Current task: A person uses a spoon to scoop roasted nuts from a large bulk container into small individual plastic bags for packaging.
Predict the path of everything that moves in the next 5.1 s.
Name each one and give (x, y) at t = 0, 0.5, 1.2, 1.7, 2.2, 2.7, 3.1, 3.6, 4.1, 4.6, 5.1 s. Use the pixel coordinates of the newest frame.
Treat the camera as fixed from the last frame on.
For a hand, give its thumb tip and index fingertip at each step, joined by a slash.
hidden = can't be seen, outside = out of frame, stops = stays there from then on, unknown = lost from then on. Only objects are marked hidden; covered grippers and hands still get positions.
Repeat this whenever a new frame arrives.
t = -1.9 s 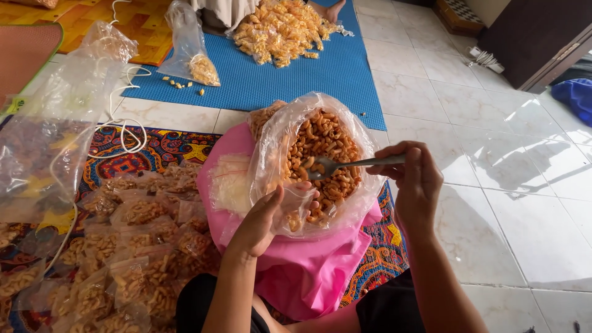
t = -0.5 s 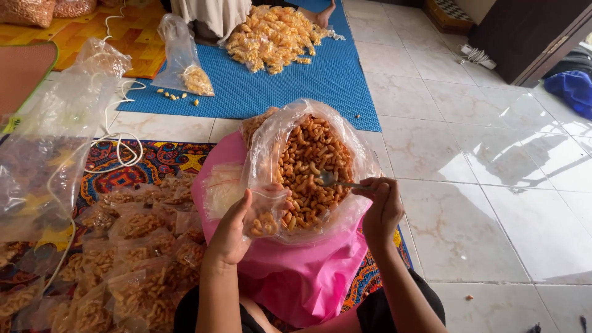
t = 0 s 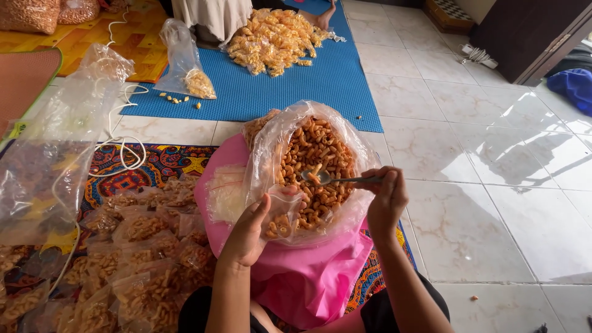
metal spoon: (342, 179) (332, 168) (320, 178) (320, 185) (326, 182) (309, 197) (340, 206) (317, 194) (359, 176) (322, 186) (321, 193)
small clear zip bag: (281, 215) (289, 216) (291, 218) (285, 220) (291, 221) (287, 224) (257, 216) (259, 216) (290, 220) (297, 222) (298, 223)
left hand: (269, 189)/(294, 193) (275, 192)/(297, 194) (275, 200)/(292, 206) (273, 196)/(291, 203) (280, 204)/(299, 203) (283, 202)/(305, 203) (235, 194)/(263, 180) (239, 194)/(264, 181) (281, 200)/(296, 209) (287, 200)/(301, 212) (286, 199)/(304, 212)
right hand: (396, 171)/(378, 174) (386, 138)/(364, 140) (362, 151)/(340, 155) (370, 165)/(347, 168) (384, 158)/(357, 161) (352, 167)/(331, 175) (385, 178)/(371, 191) (352, 197)/(339, 199) (418, 163)/(397, 161) (354, 158)/(338, 163) (357, 167)/(339, 174)

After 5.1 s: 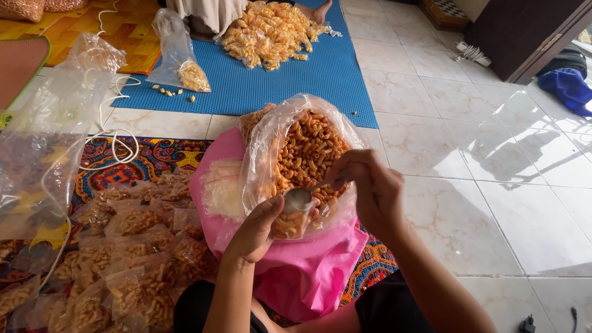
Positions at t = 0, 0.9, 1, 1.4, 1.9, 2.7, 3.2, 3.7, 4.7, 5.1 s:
metal spoon: (316, 187) (323, 187) (318, 182) (338, 179) (323, 170) (316, 178) (339, 168) (323, 197) (313, 170) (341, 166)
small clear zip bag: (292, 217) (259, 206) (260, 207) (272, 208) (292, 217) (288, 217) (263, 209) (251, 205) (270, 207) (279, 210)
left hand: (281, 193)/(299, 206) (240, 181)/(269, 179) (242, 180)/(271, 180) (257, 184)/(284, 186) (279, 187)/(298, 199) (275, 187)/(292, 203) (249, 182)/(275, 184) (230, 183)/(262, 173) (255, 181)/(280, 188) (268, 189)/(287, 196)
right hand: (353, 160)/(334, 167) (372, 176)/(355, 182) (366, 176)/(351, 182) (397, 165)/(377, 166) (373, 130)/(352, 132) (367, 143)/(344, 147) (406, 147)/(381, 149) (370, 177)/(355, 185) (352, 165)/(338, 170) (399, 152)/(380, 152)

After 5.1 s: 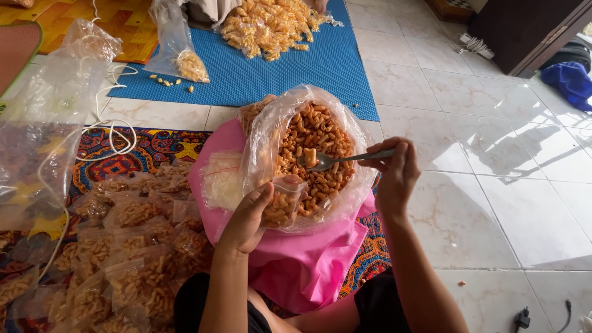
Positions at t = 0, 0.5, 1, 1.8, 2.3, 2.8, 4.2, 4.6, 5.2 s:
metal spoon: (346, 158) (329, 156) (316, 173) (323, 184) (322, 188) (350, 172) (334, 173) (345, 167) (312, 180)
small clear zip bag: (283, 202) (288, 204) (291, 207) (296, 212) (293, 213) (285, 214) (270, 203) (280, 207) (288, 211)
left hand: (273, 181)/(291, 188) (280, 178)/(293, 189) (278, 183)/(298, 190) (280, 196)/(300, 193) (280, 195)/(306, 193) (273, 191)/(296, 199) (257, 178)/(282, 177) (268, 183)/(289, 189) (276, 190)/(296, 195)
right hand: (406, 145)/(387, 145) (383, 123)/(361, 123) (356, 152)/(336, 153) (367, 170)/(342, 167) (369, 174)/(343, 171) (438, 158)/(402, 155) (379, 169)/(362, 173) (414, 145)/(389, 146) (376, 175)/(348, 168)

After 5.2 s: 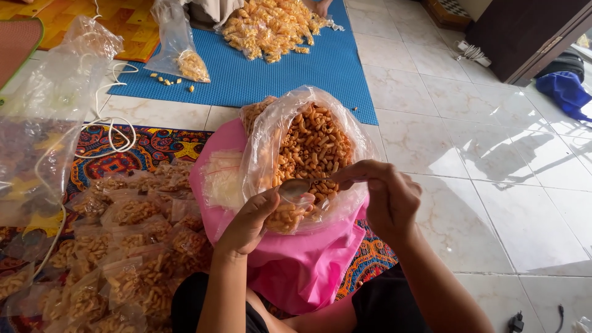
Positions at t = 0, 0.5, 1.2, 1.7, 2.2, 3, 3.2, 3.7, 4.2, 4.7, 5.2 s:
metal spoon: (314, 181) (373, 191) (343, 250) (345, 242) (348, 258) (319, 267) (314, 269) (335, 274) (345, 296) hidden hidden
small clear zip bag: (289, 212) (289, 206) (304, 216) (308, 220) (314, 230) (180, 215) (182, 211) hidden hidden hidden hidden
small clear zip bag: hidden hidden hidden hidden hidden hidden (237, 226) (254, 234) (278, 255) (321, 204) (325, 187)
left hand: (277, 191)/(297, 196) (284, 193)/(306, 198) (314, 208)/(318, 199) (316, 216)/(315, 210) (308, 226)/(310, 219) (229, 211)/(214, 217) (229, 218)/(216, 223) (246, 215)/(231, 242) (276, 249)/(281, 249) (312, 228)/(309, 218) (309, 219)/(313, 217)
right hand: (378, 177)/(350, 170) (442, 167)/(410, 181) (321, 207)/(319, 204) (324, 214)/(324, 212) (336, 226)/(335, 225) (293, 252)/(290, 246) (253, 248)/(253, 234) (273, 250)/(272, 248) (310, 239)/(301, 228) (338, 227)/(339, 223) (320, 225)/(321, 215)

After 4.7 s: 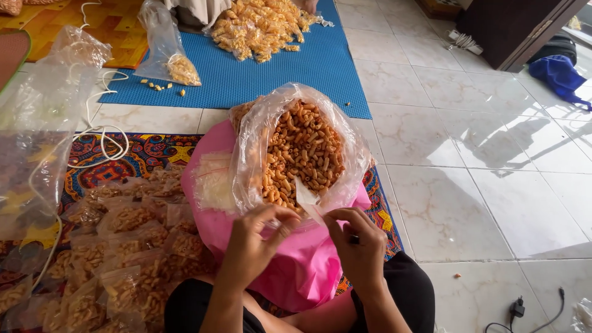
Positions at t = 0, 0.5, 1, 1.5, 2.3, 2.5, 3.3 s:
metal spoon: hidden hidden hidden (363, 241) hidden hidden (318, 152)
small clear zip bag: (309, 202) (312, 184) (293, 205) (300, 195) (294, 221) (298, 223) (275, 209)
left hand: (299, 226)/(297, 216) (298, 217)/(302, 214) (303, 217)/(298, 223) (290, 207)/(290, 221) (286, 212)/(284, 196) (294, 223)/(306, 210) (266, 205)/(281, 195)
right hand: (327, 223)/(328, 219) (309, 222)/(309, 212) (307, 228)/(307, 207) (312, 226)/(302, 217) (313, 230)/(306, 226) (307, 237)/(303, 228) (335, 136)/(321, 132)

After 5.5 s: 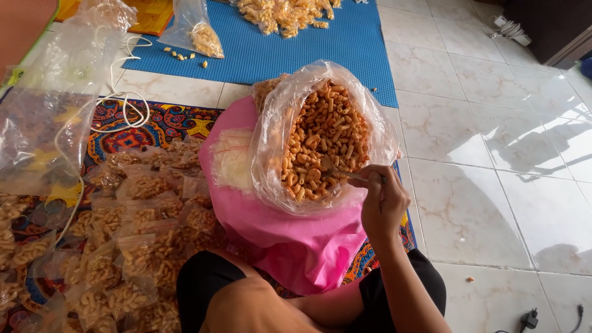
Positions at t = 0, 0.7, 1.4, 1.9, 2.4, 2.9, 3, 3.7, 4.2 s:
metal spoon: (344, 173) (354, 163) (339, 162) (355, 190) (332, 169) (325, 162) (328, 160) (345, 152) (333, 157)
small clear zip bag: hidden (299, 188) (302, 189) (277, 184) (271, 183) (274, 185) (277, 190) (291, 192) (297, 187)
right hand: (376, 172)/(360, 179) (408, 168)/(392, 170) (403, 168)/(384, 167) (417, 165)/(397, 174) (381, 165)/(364, 171) (370, 161)/(355, 164) (372, 160)/(357, 162) (408, 139)/(386, 137) (406, 154)/(382, 150)

